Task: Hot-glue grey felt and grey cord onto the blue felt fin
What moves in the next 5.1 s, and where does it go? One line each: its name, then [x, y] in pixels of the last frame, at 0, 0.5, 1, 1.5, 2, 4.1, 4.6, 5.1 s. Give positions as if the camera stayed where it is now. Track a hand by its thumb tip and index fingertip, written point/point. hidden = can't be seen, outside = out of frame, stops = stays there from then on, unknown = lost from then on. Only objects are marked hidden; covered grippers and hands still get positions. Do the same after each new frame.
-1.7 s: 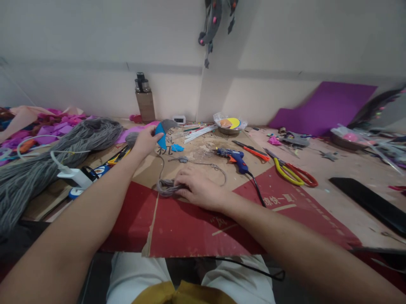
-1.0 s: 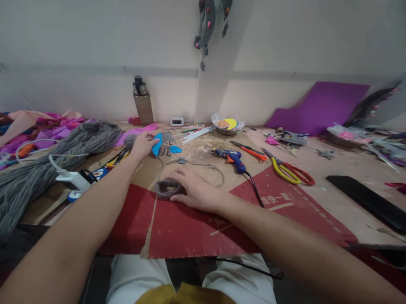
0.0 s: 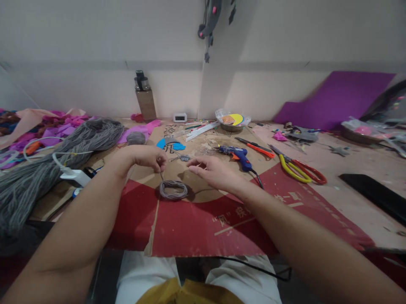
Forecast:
scissors with yellow and red handles: [297, 167] [297, 167] [297, 167] [288, 165] [283, 163] [194, 178] [288, 154] [291, 175]
left hand: [157, 171]/[160, 171] [164, 167]/[165, 166] [162, 165]/[162, 165] [161, 165]/[164, 164] [163, 162]/[165, 159] [163, 149]/[163, 150] [171, 167]/[178, 161] [173, 176]/[178, 176]
right hand: [189, 168]/[186, 170] [204, 151]/[201, 154] [270, 150]/[266, 152] [264, 154]/[263, 158] [284, 159]/[295, 166] [199, 177]/[192, 176] [285, 156]/[284, 144] [279, 160]/[272, 156]

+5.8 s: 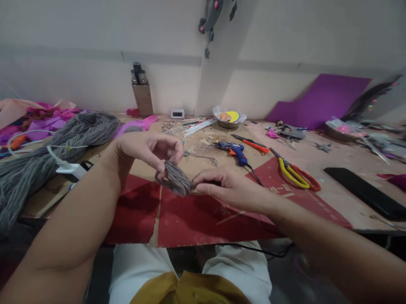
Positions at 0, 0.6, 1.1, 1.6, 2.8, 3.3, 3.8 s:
grey cord bundle: [176, 178] [124, 158] [151, 260] [177, 209] [190, 183] [198, 182] [179, 159]
left hand: [170, 174]/[173, 162] [78, 115]/[141, 122] [148, 150]/[172, 151] [178, 170]/[186, 166] [187, 135]/[186, 133] [201, 180]/[217, 168] [175, 123]/[186, 113]
right hand: [196, 188]/[189, 189] [247, 269]/[245, 300] [186, 239]/[170, 208] [201, 227]/[185, 215] [183, 229]/[178, 231] [201, 179]/[200, 202] [198, 153]/[198, 170]

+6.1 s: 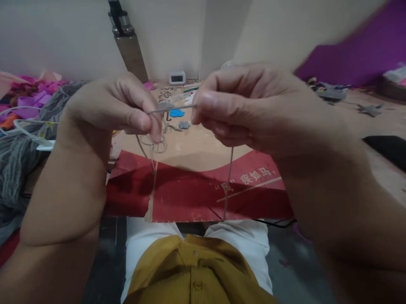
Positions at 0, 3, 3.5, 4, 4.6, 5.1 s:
grey cord bundle: [159, 135] [169, 175] [169, 172] [168, 169] [126, 173] [138, 169]

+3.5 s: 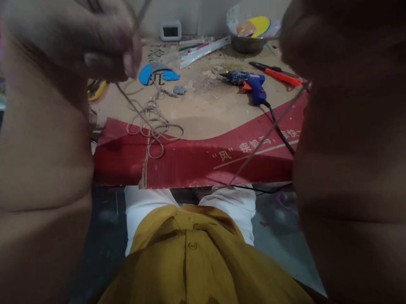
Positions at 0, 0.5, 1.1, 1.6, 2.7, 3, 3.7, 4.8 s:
grey cord bundle: [153, 123] [153, 120] [85, 109] [114, 120] [147, 119] [153, 119] [141, 119] [144, 118]

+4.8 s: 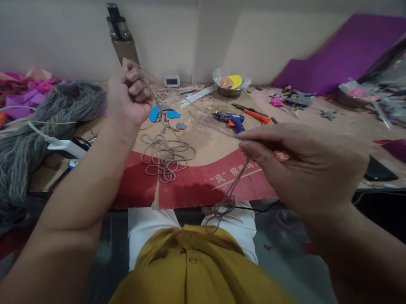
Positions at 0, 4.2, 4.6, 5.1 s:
grey cord bundle: [166, 156] [160, 150] [165, 150] [171, 155]
left hand: [131, 55]/[133, 69] [163, 79]/[168, 89] [166, 66]/[163, 87] [209, 103]/[207, 116]
right hand: [242, 147]/[237, 142] [188, 117]/[191, 143] [208, 107]/[212, 124] [202, 110]/[206, 126]

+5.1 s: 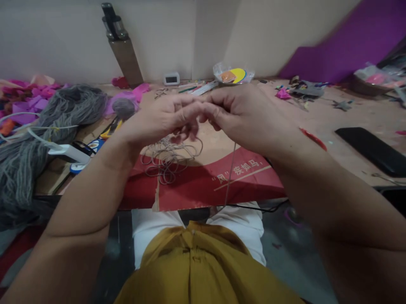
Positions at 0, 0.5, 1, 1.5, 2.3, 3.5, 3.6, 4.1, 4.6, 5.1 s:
blue and grey felt fin: [156, 114] [156, 114] [156, 114] [156, 111] [135, 86] [93, 16] [90, 12] [131, 12] [146, 70] [153, 81]
grey cord bundle: [168, 158] [169, 157] [165, 155] [161, 162] [175, 197] outside outside [201, 165] [207, 168] [208, 171]
left hand: [205, 101]/[204, 115] [169, 60]/[184, 80] [139, 66]/[146, 83] [156, 112]/[154, 109] [131, 84]/[132, 83] [99, 23]/[103, 6] [96, 21]/[98, 2] [134, 26]/[134, 11] [149, 72]/[149, 67] [155, 79]/[150, 78]
right hand: [200, 109]/[204, 126] [203, 111]/[203, 126] [198, 188]/[183, 187] [191, 240]/[186, 255] [192, 215]/[194, 208] unknown

